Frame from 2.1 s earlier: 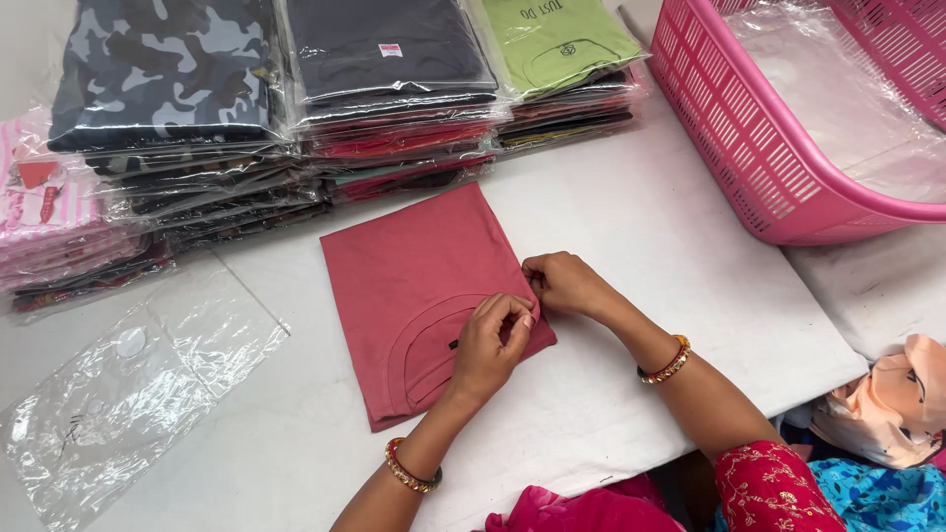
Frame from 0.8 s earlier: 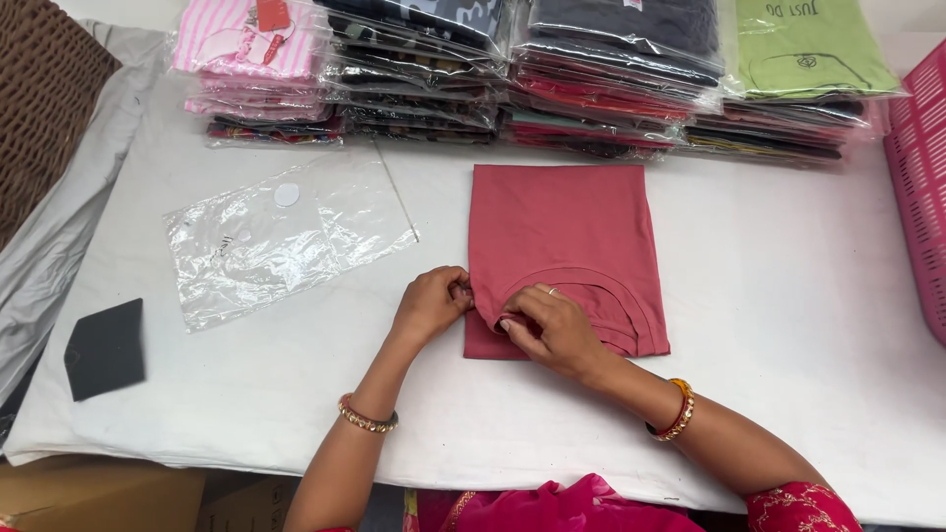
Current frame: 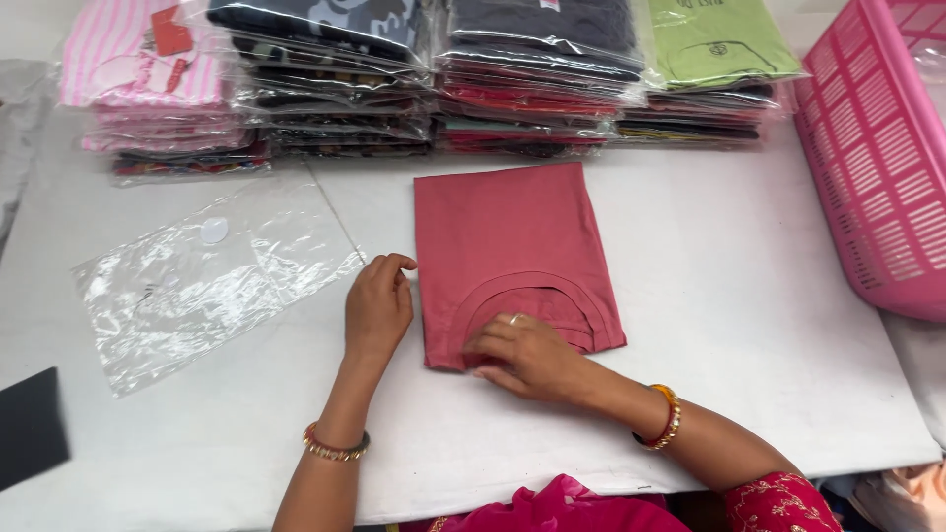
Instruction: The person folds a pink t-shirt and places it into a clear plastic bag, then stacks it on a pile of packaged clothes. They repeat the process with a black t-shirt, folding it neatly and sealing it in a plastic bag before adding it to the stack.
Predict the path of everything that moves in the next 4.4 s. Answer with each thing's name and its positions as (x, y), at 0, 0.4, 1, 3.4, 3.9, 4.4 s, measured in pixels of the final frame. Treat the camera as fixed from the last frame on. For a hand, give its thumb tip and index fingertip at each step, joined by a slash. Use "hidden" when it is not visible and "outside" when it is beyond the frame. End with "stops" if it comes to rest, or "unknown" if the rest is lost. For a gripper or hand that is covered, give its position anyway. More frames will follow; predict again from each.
left hand: (403, 282)/(411, 269) (432, 309)/(435, 303) (512, 325)/(504, 261) (439, 267)/(421, 235) (451, 285)/(444, 282) (453, 282)/(439, 257)
right hand: (480, 372)/(472, 347) (616, 314)/(617, 298) (583, 248)/(586, 221) unknown

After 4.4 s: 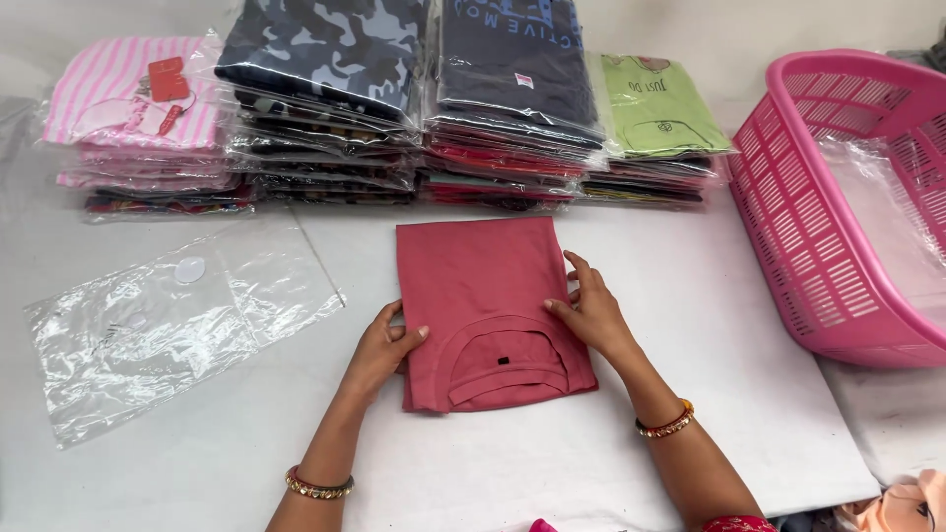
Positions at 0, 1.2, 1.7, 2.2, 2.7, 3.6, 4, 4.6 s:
pink t-shirt: (489, 310) (533, 312) (536, 306) (533, 310) (540, 301) (532, 341) (529, 338) (527, 323)
plain clear plastic bag: hidden hidden hidden hidden hidden hidden (893, 202) outside
left hand: (426, 328)/(410, 302) (573, 335)/(557, 281) (313, 303)/(290, 262) (380, 281)/(356, 259) (473, 325)/(490, 319) (506, 335)/(502, 324) (506, 332)/(501, 322) (502, 321)/(503, 315)
right hand: (547, 302)/(569, 251) (554, 300)/(540, 290) (546, 305)/(537, 286) (543, 305)/(535, 281) (536, 336)/(517, 305) (859, 279)/(864, 274) (887, 261)/(882, 255) outside

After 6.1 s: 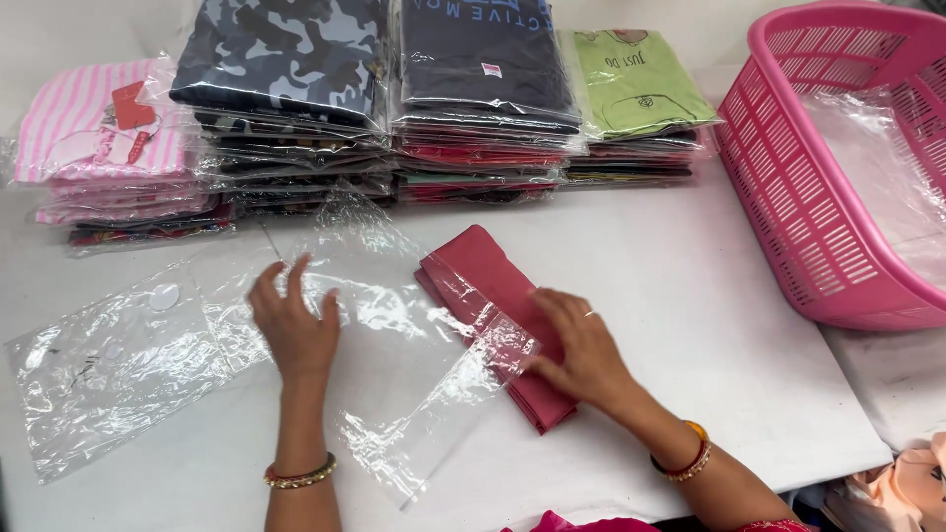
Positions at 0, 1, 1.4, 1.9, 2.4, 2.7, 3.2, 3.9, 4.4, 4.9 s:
pink t-shirt: (500, 322) (545, 298) (541, 300) (548, 300) (543, 297) (544, 288) (531, 301) (524, 301) (527, 295) (533, 288)
plain clear plastic bag: (406, 340) (366, 352) (365, 349) (287, 375) stops
left hand: (335, 298)/(303, 259) (457, 366)/(446, 291) (485, 349)/(490, 319) (459, 307)/(464, 272) (423, 260)/(422, 255) (423, 271)/(435, 261) (465, 374)/(524, 341) (475, 363)/(532, 336) (497, 330)/(515, 320) (509, 328)/(515, 288)
right hand: (521, 359)/(538, 289) (619, 291)/(614, 245) (602, 283)/(616, 242) (555, 359)/(543, 307) (548, 380)/(527, 352) (524, 397)/(511, 369) (588, 271)/(606, 227) (567, 287)/(555, 245) (549, 302)/(542, 250) (549, 318)/(536, 278)

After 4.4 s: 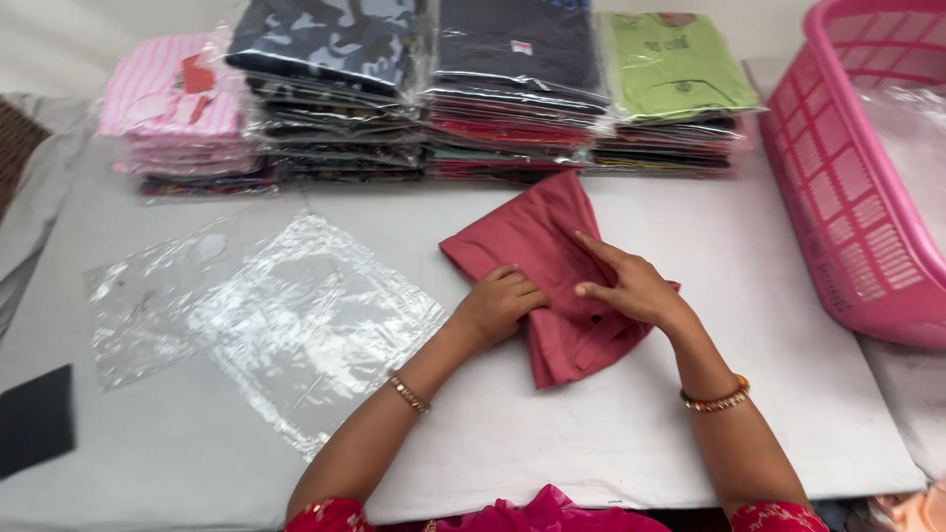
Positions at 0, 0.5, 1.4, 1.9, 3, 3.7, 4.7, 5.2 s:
pink t-shirt: (559, 278) (564, 271) (568, 265) (556, 272) (543, 340) (535, 317) (535, 337) (544, 333)
plain clear plastic bag: (318, 328) (318, 328) (328, 339) (402, 310) (423, 289) (461, 280) (460, 277) (452, 273)
left hand: (526, 309)/(545, 301) (537, 305)/(546, 267) (405, 345)/(408, 338) (503, 324)/(496, 296) (490, 337)/(521, 287) (543, 335)/(566, 284) (540, 329)/(563, 278) (524, 358)/(548, 286)
right hand: (580, 286)/(578, 235) (579, 302)/(570, 262) (599, 291)/(576, 253) (642, 318)/(592, 268) (590, 368)/(547, 333) (585, 352)/(562, 309) (541, 356)/(539, 336) (527, 378)/(519, 346)

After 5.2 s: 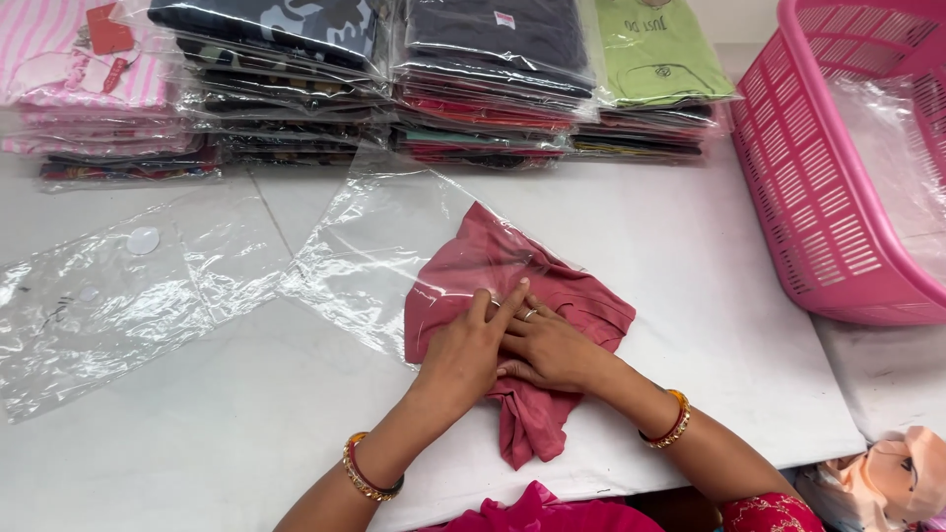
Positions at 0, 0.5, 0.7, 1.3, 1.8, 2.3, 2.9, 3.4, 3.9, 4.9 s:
pink t-shirt: (517, 325) (512, 333) (507, 334) (518, 330) (507, 332) (496, 337) (478, 312) (473, 315) (432, 289) (419, 278)
plain clear plastic bag: (421, 266) (418, 276) (418, 276) (413, 285) (404, 291) (403, 292) (420, 288) (424, 295) (415, 286) (412, 289)
left hand: (499, 353)/(523, 279) (505, 355)/(533, 298) (514, 357)/(535, 301) (507, 362)/(535, 307) (506, 355)/(529, 300) (474, 428)/(540, 397) (541, 369)/(542, 364) (511, 327)/(504, 314) (513, 321)/(520, 268) (506, 339)/(535, 290)
right hand: (500, 372)/(490, 338) (473, 388)/(445, 346) (466, 386)/(432, 350) (467, 354)/(439, 335) (466, 352)/(441, 333) (582, 312)/(587, 277) (563, 335)/(561, 299) (564, 370)/(543, 346) (531, 350)/(520, 330) (539, 294)/(528, 267)

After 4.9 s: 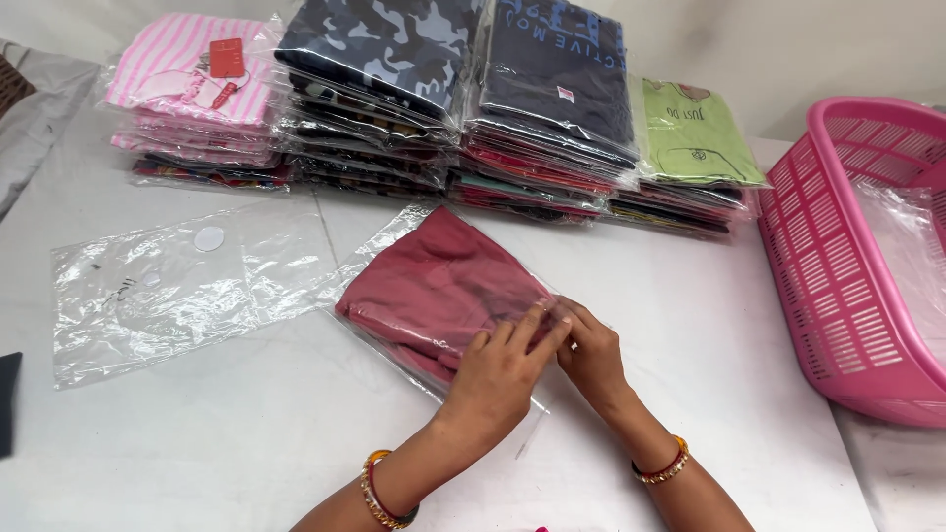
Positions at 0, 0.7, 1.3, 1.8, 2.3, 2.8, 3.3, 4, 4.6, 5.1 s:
pink t-shirt: (446, 300) (457, 306) (455, 310) (447, 321) (451, 306) (429, 305) (429, 304) (431, 305) (441, 328) (441, 327)
plain clear plastic bag: (443, 307) (462, 317) (458, 313) (443, 327) (443, 313) (422, 312) (423, 312) (425, 313) (439, 332) (443, 334)
left hand: (528, 364)/(562, 320) (482, 339)/(490, 310) (482, 340)/(490, 324) (508, 374)/(514, 362) (519, 393)/(529, 380) (514, 392)/(525, 380) (517, 393)/(531, 382) (515, 386)/(528, 372) (450, 331)/(458, 315) (456, 353)/(435, 284)
right hand: (558, 329)/(551, 302) (495, 374)/(502, 317) (491, 410)/(466, 390) (486, 346)/(465, 301) (385, 341)/(354, 321) (382, 339)/(312, 332) (339, 336)/(302, 316) (344, 340)/(306, 320) (477, 450)/(432, 426) (481, 378)/(464, 324)

